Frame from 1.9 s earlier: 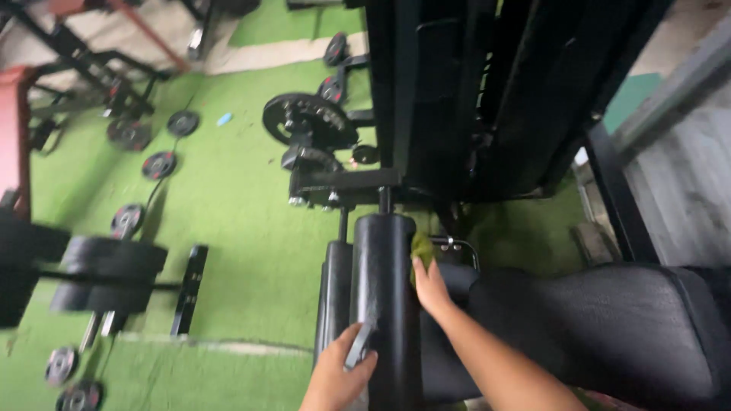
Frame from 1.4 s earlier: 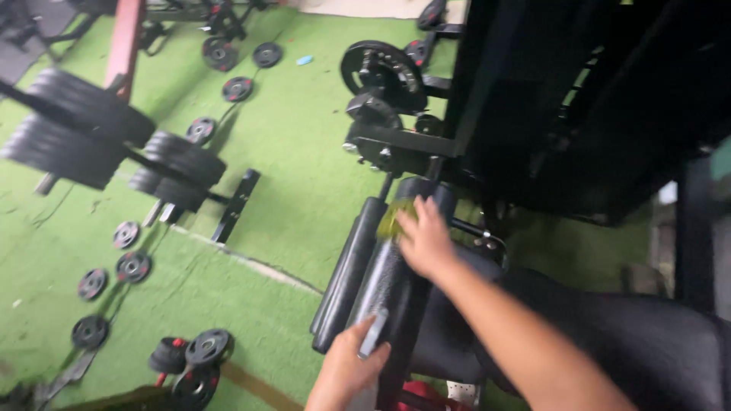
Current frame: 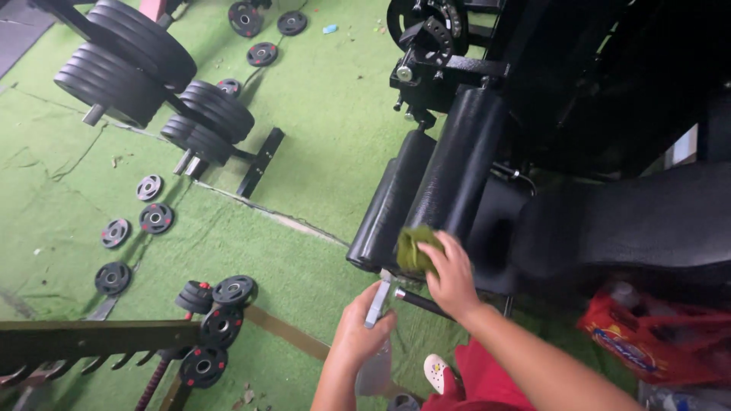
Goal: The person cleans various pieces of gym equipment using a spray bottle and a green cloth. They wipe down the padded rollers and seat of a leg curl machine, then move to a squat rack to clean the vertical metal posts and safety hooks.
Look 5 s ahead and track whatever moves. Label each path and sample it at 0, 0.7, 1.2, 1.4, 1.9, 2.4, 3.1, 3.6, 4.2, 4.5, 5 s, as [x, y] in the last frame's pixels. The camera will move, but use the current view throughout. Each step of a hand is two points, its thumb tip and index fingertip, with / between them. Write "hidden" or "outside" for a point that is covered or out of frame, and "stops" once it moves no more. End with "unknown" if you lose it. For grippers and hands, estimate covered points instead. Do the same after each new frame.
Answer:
green cloth: [416, 249] [432, 231] [490, 134] [459, 207] [397, 195] [443, 216] [409, 277] [437, 276] [384, 242] [431, 216] [419, 246]
translucent spray bottle with grey trigger: [375, 346] [408, 299] [439, 266] [440, 267] [433, 297] [425, 304] [368, 364] [398, 382] [401, 348] [411, 328] [407, 325]
left hand: [391, 315]/[387, 283] [429, 270]/[421, 243] [453, 249]/[431, 226] [454, 252]/[426, 230] [443, 278]/[412, 249] [436, 281]/[402, 243] [371, 326]/[351, 292] [410, 350]/[389, 307] [411, 323]/[401, 300] [422, 308]/[396, 270] [419, 309]/[391, 264]
right hand: [431, 273]/[421, 247] [434, 250]/[441, 222] [479, 141]/[493, 138] [456, 226]/[467, 208] [415, 210]/[398, 192] [454, 244]/[452, 219] [427, 301]/[417, 278] [451, 299]/[441, 274] [404, 258]/[390, 235] [442, 234]/[441, 208] [427, 260]/[425, 238]

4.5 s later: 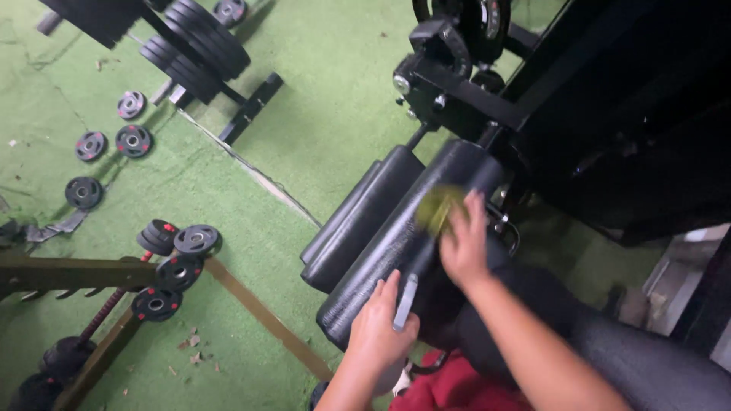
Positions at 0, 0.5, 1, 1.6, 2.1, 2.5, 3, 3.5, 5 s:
green cloth: [441, 210] [419, 241] [410, 244] [401, 294] [395, 267] [451, 141] [442, 153] [434, 113] outside
translucent spray bottle with grey trigger: [395, 339] [392, 336] [365, 326] [352, 328] [367, 285] [360, 278] [373, 269] [374, 274] outside
left hand: [411, 319]/[391, 269] [408, 319]/[386, 261] [389, 291]/[374, 246] [385, 293]/[379, 250] [397, 249]/[392, 208] [387, 251]/[380, 198] [391, 257]/[382, 206] [398, 255]/[388, 204] outside
right hand: [448, 232]/[455, 204] [425, 258]/[427, 233] [417, 264]/[416, 248] [389, 316]/[379, 293] [383, 282]/[405, 260] [444, 151]/[465, 140] [427, 174]/[451, 151] [428, 124]/[445, 104] outside

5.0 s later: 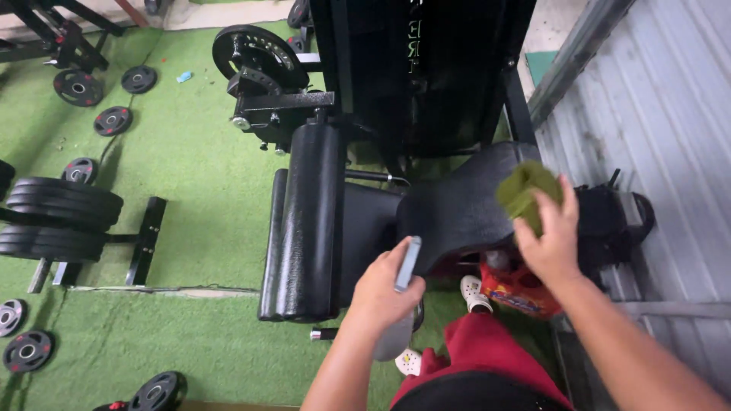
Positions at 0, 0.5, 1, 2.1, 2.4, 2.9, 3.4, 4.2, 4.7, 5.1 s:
green cloth: [529, 194] [490, 144] [479, 228] [580, 237] [519, 246] [621, 188] [485, 220] [451, 208] [491, 229] [469, 192]
translucent spray bottle with grey trigger: [396, 311] [442, 264] [492, 311] [544, 306] [571, 287] [558, 285] [514, 264] [490, 254] [477, 263] [436, 248]
left hand: [418, 280]/[408, 237] [458, 240]/[446, 209] [500, 290]/[481, 272] [526, 276]/[511, 277] [547, 262]/[533, 266] [536, 261]/[522, 264] [502, 247]/[486, 248] [480, 240]/[469, 241] [464, 237]/[453, 241] [433, 224]/[423, 223]
right hand: [518, 220]/[534, 190] [494, 151]/[496, 132] [495, 236]/[476, 234] [593, 218]/[582, 240] [534, 244]/[525, 247] [636, 176]/[633, 189] [486, 245]/[475, 253] [462, 206]/[450, 207] [501, 225]/[496, 237] [482, 176]/[467, 191]

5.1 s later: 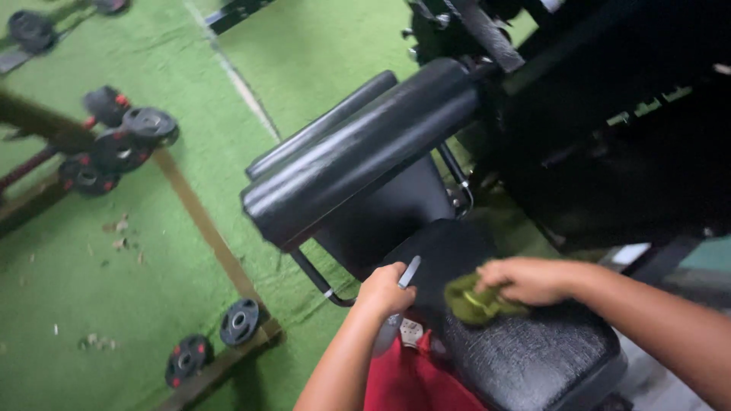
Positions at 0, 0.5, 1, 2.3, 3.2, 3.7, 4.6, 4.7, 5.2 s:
green cloth: [477, 299] [431, 216] [414, 228] [574, 301] [624, 286] [688, 234] outside outside outside
translucent spray bottle with grey trigger: [392, 314] [363, 256] [371, 236] [537, 219] [612, 249] [660, 260] outside outside outside
left hand: [412, 291]/[406, 279] [384, 242]/[381, 233] [388, 234]/[389, 222] [560, 225]/[574, 211] [653, 281]/[648, 272] [701, 271]/[686, 256] outside outside outside
right hand: [506, 299]/[477, 295] [416, 235]/[412, 231] [405, 233]/[409, 231] [594, 342]/[601, 308] [599, 300]/[618, 288] [674, 247]/[684, 232] outside outside outside

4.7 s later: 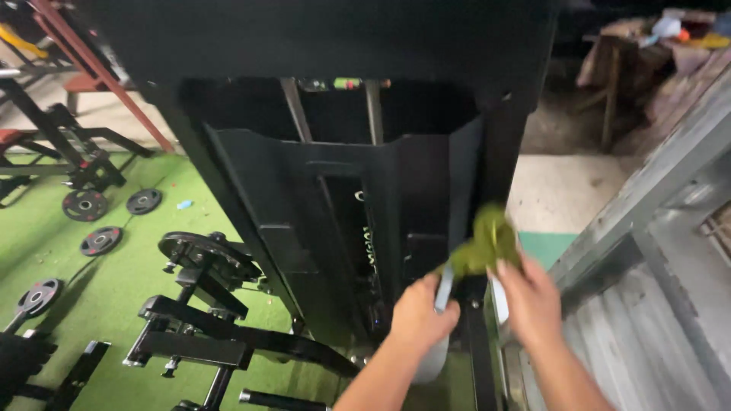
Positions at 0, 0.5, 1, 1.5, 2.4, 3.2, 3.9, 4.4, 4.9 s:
green cloth: [487, 243] [445, 210] [438, 137] [468, 59] [500, 59] [449, 57] [465, 217] [488, 227] [419, 238]
translucent spray bottle with grey trigger: [432, 337] [390, 283] [386, 259] [366, 228] [356, 231] [328, 271] [399, 294] [386, 305] [345, 334]
left hand: [452, 303]/[440, 285] [408, 242]/[402, 228] [405, 214]/[396, 197] [383, 180]/[378, 168] [376, 181]/[371, 160] [342, 219]/[334, 196] [415, 254]/[409, 233] [399, 266]/[392, 245] [356, 293]/[353, 269]
right hand: [500, 266]/[500, 246] [434, 220]/[448, 207] [431, 159]/[445, 143] [448, 94]/[462, 84] [510, 90]/[501, 77] [437, 105]/[417, 98] [462, 230]/[480, 211] [473, 239]/[485, 224] [411, 256]/[417, 258]

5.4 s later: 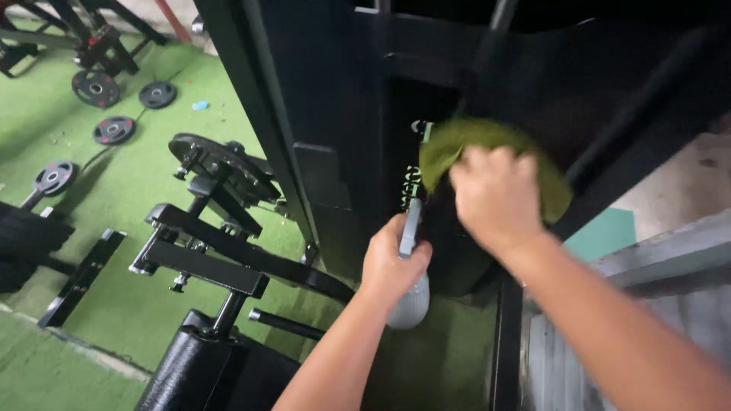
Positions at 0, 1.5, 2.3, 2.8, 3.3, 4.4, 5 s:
green cloth: [491, 162] [506, 256] [504, 202] [458, 115] [498, 16] [379, 71] [345, 77]
translucent spray bottle with grey trigger: [408, 282] [438, 309] [481, 267] [409, 185] [379, 130] [331, 150] [293, 193]
left hand: [426, 244]/[417, 223] [462, 273]/[457, 249] [518, 230]/[508, 199] [430, 141]/[427, 110] [394, 88]/[398, 56] [348, 106]/[345, 87] [304, 152]/[302, 138]
right hand: [462, 185]/[461, 180] [528, 257]/[521, 240] [518, 191]/[494, 193] [474, 108]/[472, 75] [499, 36]/outside [364, 80]/[345, 57] [324, 92]/[309, 57]

